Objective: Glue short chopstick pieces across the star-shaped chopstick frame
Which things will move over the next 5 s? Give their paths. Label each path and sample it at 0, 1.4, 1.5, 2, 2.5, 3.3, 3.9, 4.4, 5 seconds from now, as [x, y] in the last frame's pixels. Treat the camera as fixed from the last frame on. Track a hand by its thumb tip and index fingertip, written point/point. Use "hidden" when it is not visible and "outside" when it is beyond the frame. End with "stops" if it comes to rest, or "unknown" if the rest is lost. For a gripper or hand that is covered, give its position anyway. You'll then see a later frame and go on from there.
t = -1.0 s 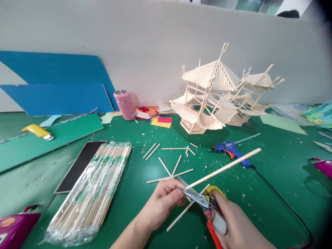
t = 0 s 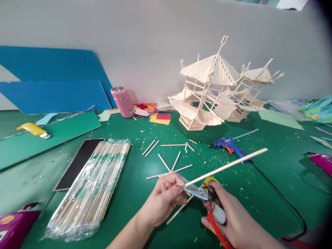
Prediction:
red and yellow handled scissors: [210, 201] [208, 199] [209, 199] [209, 199] [208, 197] [208, 197] [231, 180] [236, 178] [236, 178]
long wooden chopstick: [225, 167] [216, 158] [216, 159] [218, 161] [216, 158] [215, 159] [193, 141] [218, 182] [216, 181]
left hand: [183, 188]/[181, 194] [184, 182]/[184, 187] [184, 182]/[184, 185] [182, 183]/[182, 189] [184, 183]/[185, 187] [184, 182]/[185, 186] [170, 167]/[174, 174] [187, 188]/[189, 189] [182, 187]/[186, 190]
right hand: [206, 216]/[205, 188] [206, 207]/[209, 205] [206, 207]/[209, 202] [204, 213]/[205, 193] [204, 212]/[206, 195] [205, 206]/[207, 200] [236, 195]/[240, 177] [197, 186]/[191, 180] [192, 183]/[197, 191]

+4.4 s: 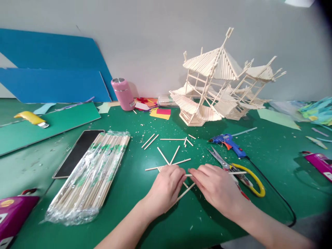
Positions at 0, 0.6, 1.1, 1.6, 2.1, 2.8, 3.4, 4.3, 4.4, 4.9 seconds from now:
blue hot glue gun: [227, 141] [227, 141] [227, 141] [227, 141] [227, 141] [227, 141] [227, 141] [239, 136] [240, 135] [223, 152]
long wooden chopstick: [215, 174] [213, 173] [211, 173] [209, 160] [213, 155] [190, 151] stops
short chopstick piece: hidden hidden hidden [178, 163] [180, 166] [175, 165] [175, 172] hidden hidden hidden
left hand: [185, 178]/[187, 180] [180, 178]/[183, 181] [180, 177]/[183, 183] [179, 167]/[183, 169] [179, 169]/[183, 167] [172, 167]/[172, 170] [170, 174]/[173, 175] [173, 193]/[176, 195] [173, 194]/[175, 195] [184, 204]/[183, 206]
right hand: [194, 177]/[188, 172] [189, 174]/[194, 182] [189, 173]/[193, 181] [195, 159]/[189, 158] [186, 152]/[184, 152] [181, 164]/[174, 160] [182, 172]/[179, 176] unknown

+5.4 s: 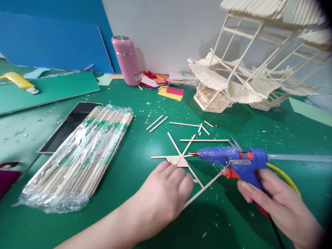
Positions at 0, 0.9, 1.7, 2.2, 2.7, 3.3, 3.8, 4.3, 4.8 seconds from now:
blue hot glue gun: [241, 162] [236, 171] [227, 179] [225, 179] [225, 178] [225, 178] [228, 177] [230, 178] [233, 178]
left hand: [189, 188]/[191, 186] [179, 172]/[179, 162] [179, 171]/[177, 162] stops
right hand: [243, 187]/[244, 188] [241, 195]/[236, 188] [227, 206]/[219, 189] [226, 203]/[220, 189] [225, 204]/[219, 187] [226, 203]/[220, 187] [228, 205]/[222, 186] [231, 203]/[225, 188] [233, 205]/[227, 187]

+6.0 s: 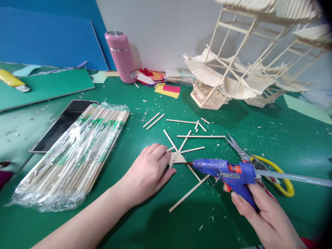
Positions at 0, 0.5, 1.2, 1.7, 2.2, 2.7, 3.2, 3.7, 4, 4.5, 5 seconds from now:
blue hot glue gun: [234, 173] [235, 172] [234, 172] [233, 173] [231, 166] [264, 132] [253, 134] stops
left hand: [175, 168]/[174, 159] [175, 168]/[174, 159] [174, 168]/[174, 159] [174, 168]/[174, 159] [174, 169]/[173, 160] [174, 168]/[174, 158] [176, 176]/[185, 169] [170, 170]/[178, 166] [170, 164]/[173, 157] [171, 167]/[173, 158] [173, 166]/[173, 158]
right hand: [235, 200]/[229, 185] [234, 197]/[229, 179] [235, 196]/[228, 179] [236, 198]/[229, 180] [234, 190]/[228, 180] [262, 149]/[257, 144] [212, 162]/[204, 154] [191, 165]/[185, 164] [191, 167]/[185, 167] [187, 167]/[180, 167] [187, 165]/[183, 164]

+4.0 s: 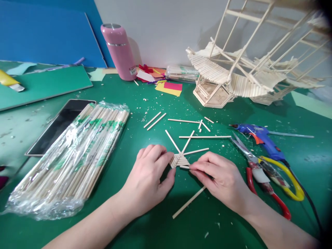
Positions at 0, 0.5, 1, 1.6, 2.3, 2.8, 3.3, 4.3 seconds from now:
right hand: [196, 171]/[188, 171] [191, 170]/[184, 170] [191, 168]/[186, 167] [192, 167]/[189, 163] [190, 166]/[188, 163] [192, 165]/[189, 162] [198, 165]/[194, 168] [199, 166]/[194, 165]

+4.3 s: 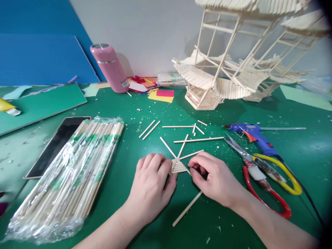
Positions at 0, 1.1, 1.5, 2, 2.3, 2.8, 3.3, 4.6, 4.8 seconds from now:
long wooden chopstick: [199, 140] [199, 140] [199, 140] [199, 140] [199, 140] [199, 140] [208, 142] [199, 170] [199, 169]
left hand: [173, 173]/[173, 167] [174, 174]/[173, 167] [174, 172]/[174, 166] [175, 172]/[173, 167] [173, 172]/[172, 157] [164, 155]/[165, 155] [190, 140]/[187, 145] [175, 182]/[170, 166] [172, 176]/[167, 164]
right hand: [195, 171]/[190, 171] [188, 173]/[187, 168] [184, 171]/[186, 168] [187, 170]/[187, 166] [207, 153]/[205, 151] [235, 144]/[234, 137] [237, 147]/[237, 139] [206, 168]/[201, 171] [206, 168]/[201, 169]

